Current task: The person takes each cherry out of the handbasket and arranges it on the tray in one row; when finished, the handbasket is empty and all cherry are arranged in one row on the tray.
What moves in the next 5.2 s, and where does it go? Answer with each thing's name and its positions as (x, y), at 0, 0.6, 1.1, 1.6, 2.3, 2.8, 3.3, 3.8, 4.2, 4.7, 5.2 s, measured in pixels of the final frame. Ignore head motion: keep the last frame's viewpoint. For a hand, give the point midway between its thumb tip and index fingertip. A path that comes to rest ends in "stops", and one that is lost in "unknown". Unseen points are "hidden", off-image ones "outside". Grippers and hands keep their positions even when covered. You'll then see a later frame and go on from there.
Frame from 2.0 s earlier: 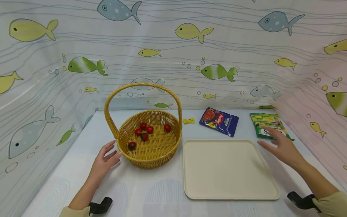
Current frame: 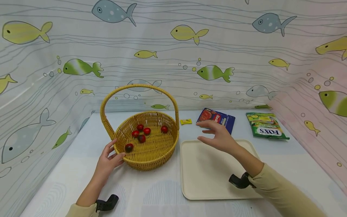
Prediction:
red cherry: (147, 131) (147, 131) (147, 131) (147, 131) (147, 131) (147, 131) (148, 132) (149, 135) (145, 130) (154, 132) (170, 138)
right hand: (195, 132) (177, 131) (164, 129) (150, 125) (132, 119) (137, 126) (144, 134) (145, 137) (142, 132) (150, 134) (166, 140)

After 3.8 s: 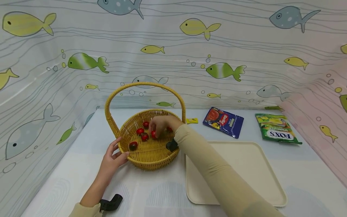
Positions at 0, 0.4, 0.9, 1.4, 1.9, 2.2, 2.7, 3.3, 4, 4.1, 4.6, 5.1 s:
red cherry: (154, 134) (151, 129) (160, 133) (177, 140) (194, 146) (200, 151) (206, 158) (205, 162) stops
right hand: (149, 136) (147, 131) (155, 134) (172, 142) (187, 148) (195, 154) (201, 161) (200, 164) (202, 163) (201, 164) (203, 159) (195, 145)

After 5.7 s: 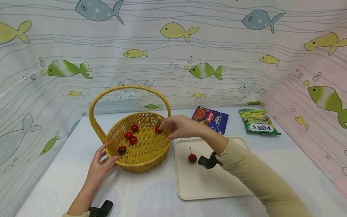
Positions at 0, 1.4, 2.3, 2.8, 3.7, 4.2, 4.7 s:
red cherry: (158, 130) (158, 130) (151, 135) (142, 132) (153, 138) (173, 144) (191, 150)
right hand: (161, 136) (139, 123) (148, 136) (139, 134) (150, 140) (171, 147) (188, 152)

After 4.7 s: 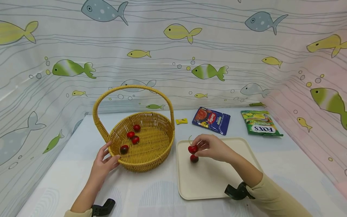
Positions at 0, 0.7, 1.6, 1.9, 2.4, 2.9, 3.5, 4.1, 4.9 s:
red cherry: (193, 149) (203, 154) (204, 157) stops
right hand: (191, 152) (200, 157) (202, 157) (203, 159) (207, 153) (195, 140) (173, 137) (154, 136) (135, 129)

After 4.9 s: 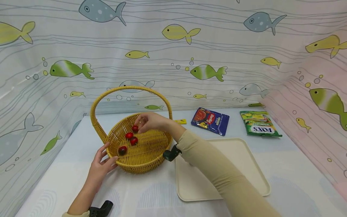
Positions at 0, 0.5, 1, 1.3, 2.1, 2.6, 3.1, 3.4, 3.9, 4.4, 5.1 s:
red cherry: (136, 128) (136, 128) (136, 128) (135, 128) (138, 138) (138, 136) (138, 134) (146, 136) (174, 139) (196, 146) (215, 153)
right hand: (133, 130) (129, 122) (131, 130) (133, 130) (133, 137) (134, 139) (134, 137) (143, 139) (171, 142) (192, 149) (210, 157)

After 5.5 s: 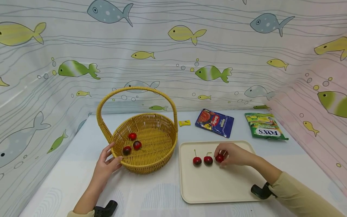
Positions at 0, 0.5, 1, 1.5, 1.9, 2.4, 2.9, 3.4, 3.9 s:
right hand: (215, 162) (215, 164) (215, 163) (214, 153) (199, 149) (179, 147) (164, 145) (147, 143) (133, 141)

